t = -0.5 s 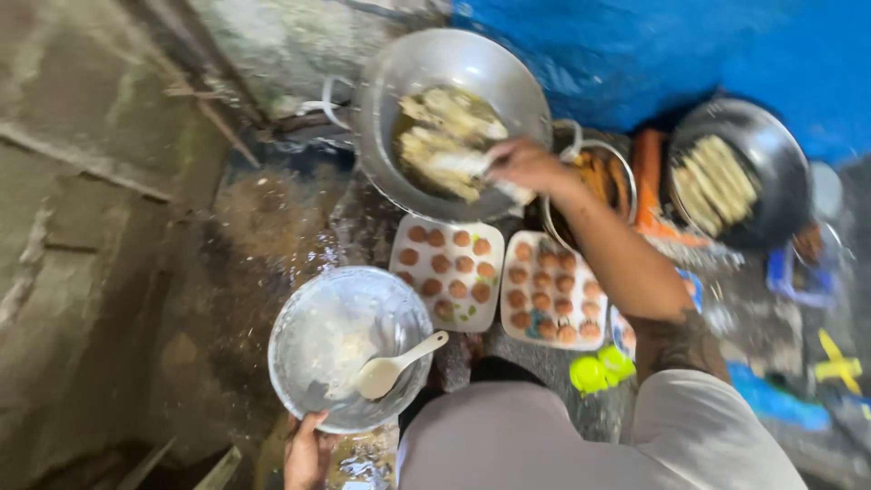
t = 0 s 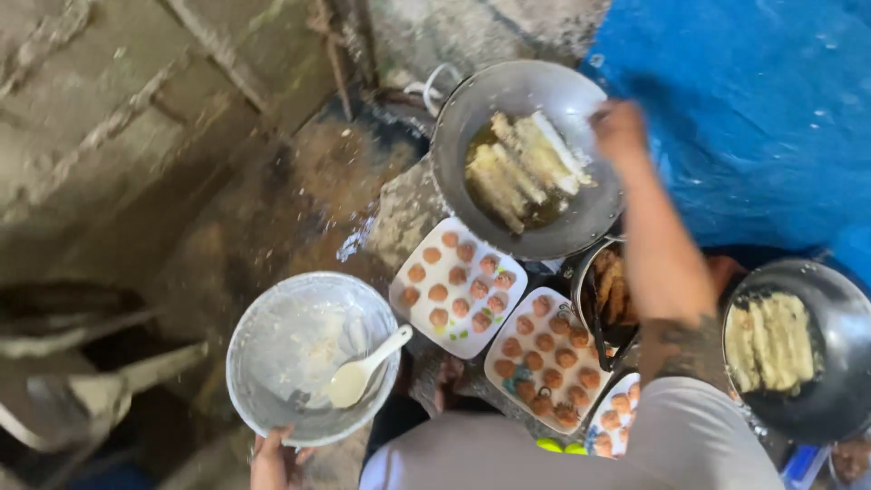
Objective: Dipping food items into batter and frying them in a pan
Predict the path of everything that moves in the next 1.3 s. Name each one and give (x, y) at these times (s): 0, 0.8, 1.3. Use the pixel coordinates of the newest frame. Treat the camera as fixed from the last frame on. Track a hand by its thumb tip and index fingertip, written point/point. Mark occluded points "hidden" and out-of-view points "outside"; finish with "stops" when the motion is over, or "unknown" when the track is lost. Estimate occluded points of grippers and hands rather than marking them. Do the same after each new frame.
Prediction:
metal batter bowl with white spoon: (313, 358) outside outside
left hand: (290, 429)/(285, 418) outside outside

